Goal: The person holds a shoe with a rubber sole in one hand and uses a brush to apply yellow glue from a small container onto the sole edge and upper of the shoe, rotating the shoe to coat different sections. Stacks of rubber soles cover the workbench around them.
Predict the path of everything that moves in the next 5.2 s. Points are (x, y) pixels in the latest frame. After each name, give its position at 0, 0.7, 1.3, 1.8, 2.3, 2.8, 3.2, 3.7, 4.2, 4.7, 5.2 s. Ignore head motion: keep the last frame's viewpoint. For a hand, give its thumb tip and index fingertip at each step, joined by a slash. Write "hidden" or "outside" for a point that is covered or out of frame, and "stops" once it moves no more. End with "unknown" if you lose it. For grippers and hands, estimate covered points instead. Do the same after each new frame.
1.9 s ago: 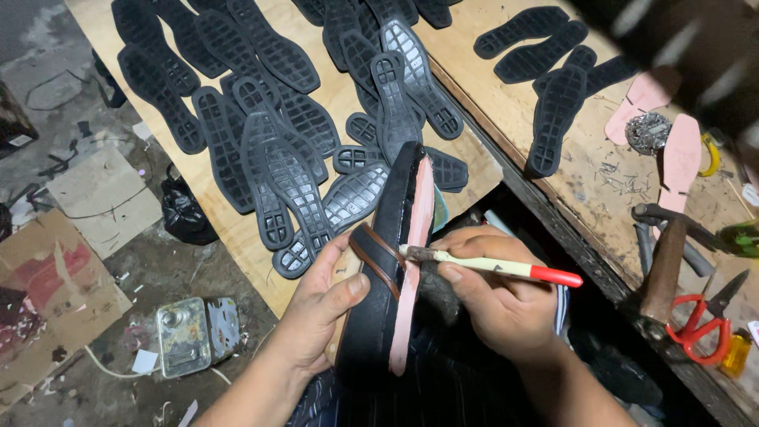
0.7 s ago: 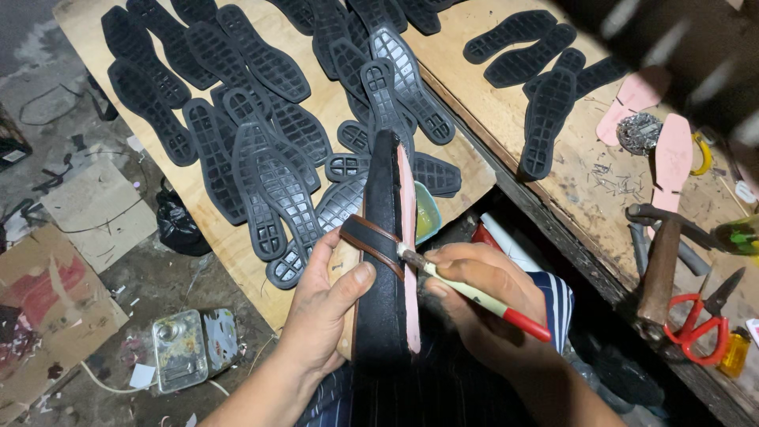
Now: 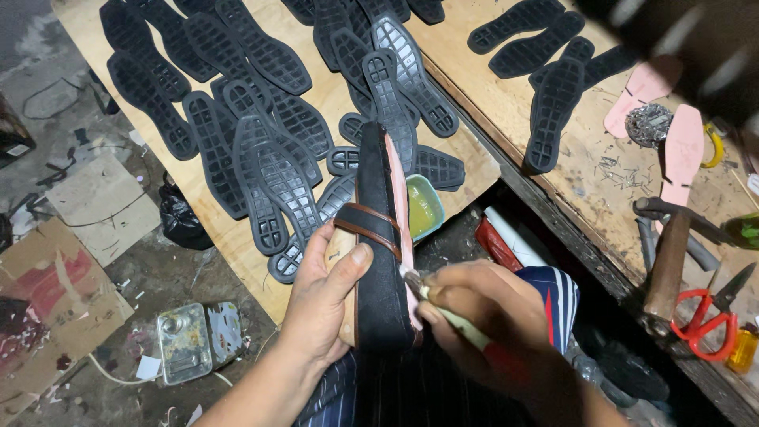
black shoe with brown trim on a wooden last: (379, 240) (380, 240) (347, 227) (361, 226) (381, 227) (378, 219) (376, 210) (384, 218) (382, 214) (378, 216) (389, 216)
cream glue brush with red tip: (460, 325) (464, 305) (432, 201) (490, 218) (485, 262) (482, 272) (483, 272) (492, 279) (492, 292) (501, 327) (505, 287)
left hand: (362, 249)/(358, 220) (365, 255)/(355, 222) (311, 247)/(339, 221) (349, 242)/(340, 216) (372, 246)/(353, 212) (373, 245)/(342, 205) (373, 240)/(335, 196) (381, 243)/(358, 202) (377, 232)/(356, 197) (366, 219)/(357, 199) (380, 209)/(384, 197)
right hand: (428, 313)/(441, 297) (434, 284)/(446, 272) (420, 211)/(427, 199) (467, 233)/(462, 220) (448, 266)/(453, 250) (444, 269)/(448, 247) (443, 271)/(449, 251) (451, 274)/(459, 255) (450, 286)/(458, 266) (454, 318)/(464, 296) (466, 283)/(472, 266)

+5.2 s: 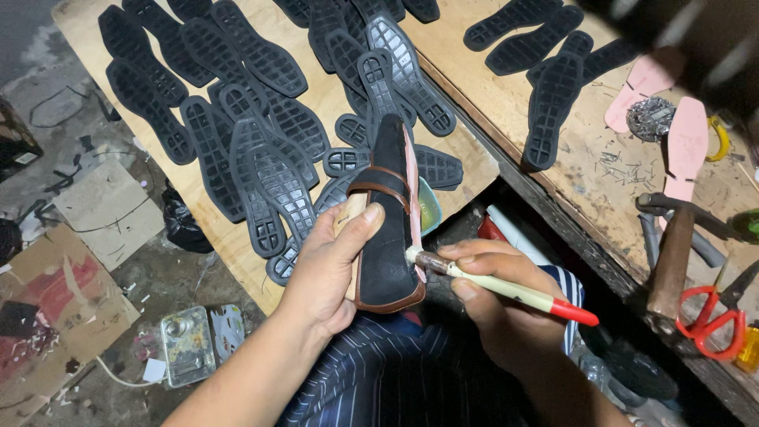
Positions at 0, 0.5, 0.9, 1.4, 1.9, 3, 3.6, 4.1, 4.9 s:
black shoe with brown trim on a wooden last: (384, 217) (385, 216) (390, 218) (388, 221) (388, 239) (305, 221) (273, 245) (302, 238) (358, 256)
cream glue brush with red tip: (502, 287) (503, 294) (515, 287) (507, 288) (568, 223) (463, 200) (472, 194) (426, 204) (509, 241)
left hand: (374, 210)/(380, 197) (372, 203)/(392, 205) (370, 203)/(396, 207) (361, 206)/(391, 204) (340, 234)/(386, 204) (255, 237)/(303, 195) (219, 258)/(275, 223) (292, 266)/(295, 209) (370, 298)/(341, 218)
right hand: (462, 283)/(467, 266) (463, 291)/(471, 276) (471, 284)/(479, 269) (462, 286)/(469, 273) (534, 211)/(548, 188) (434, 258)/(450, 170) (467, 193)/(451, 193) (415, 214)/(420, 203) (494, 255)/(489, 224)

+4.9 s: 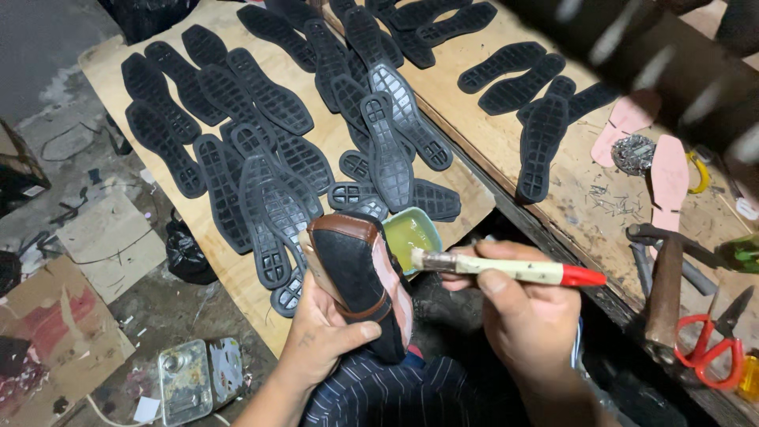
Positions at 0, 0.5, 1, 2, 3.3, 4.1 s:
cream glue brush with red tip: (508, 269) (491, 287) (484, 296) (467, 306) (463, 290) (463, 281)
right hand: (494, 283)/(488, 253) (462, 290)/(464, 265) (455, 293)/(458, 270) (437, 295)/(450, 273) (440, 285)/(450, 258) (436, 268)/(447, 247)

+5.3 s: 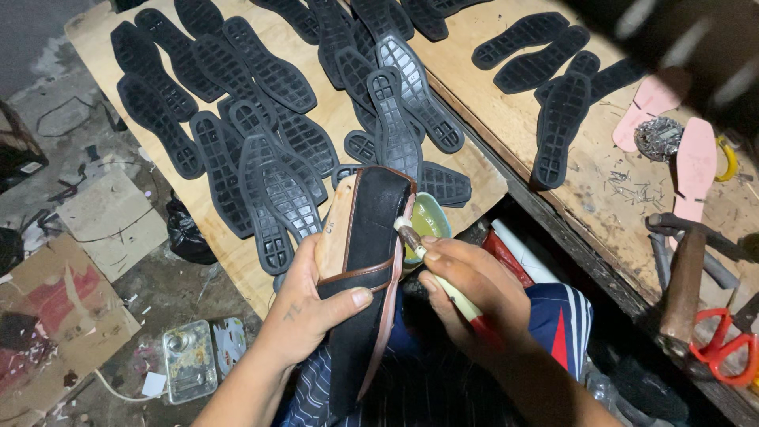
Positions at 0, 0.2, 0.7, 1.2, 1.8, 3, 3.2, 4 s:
black shoe with brown trim on a wooden last: (364, 279) (364, 280) (359, 278) (367, 279) (369, 280) (365, 267) (356, 264) (347, 263)
cream glue brush with red tip: (451, 288) (449, 291) (445, 301) (479, 245) (480, 251) (460, 277) (468, 235) (479, 240)
left hand: (365, 294)/(350, 238) (365, 292)/(350, 238) (361, 287)/(348, 238) (368, 289)/(354, 236) (377, 293)/(351, 238) (373, 281)/(343, 233) (352, 267)/(337, 227) (328, 245)/(338, 218)
right hand: (425, 280)/(434, 259) (425, 284)/(432, 262) (421, 298)/(423, 278) (454, 240)/(460, 220) (456, 245)/(462, 225) (431, 276)/(434, 262) (439, 243)/(442, 228) (463, 246)/(459, 242)

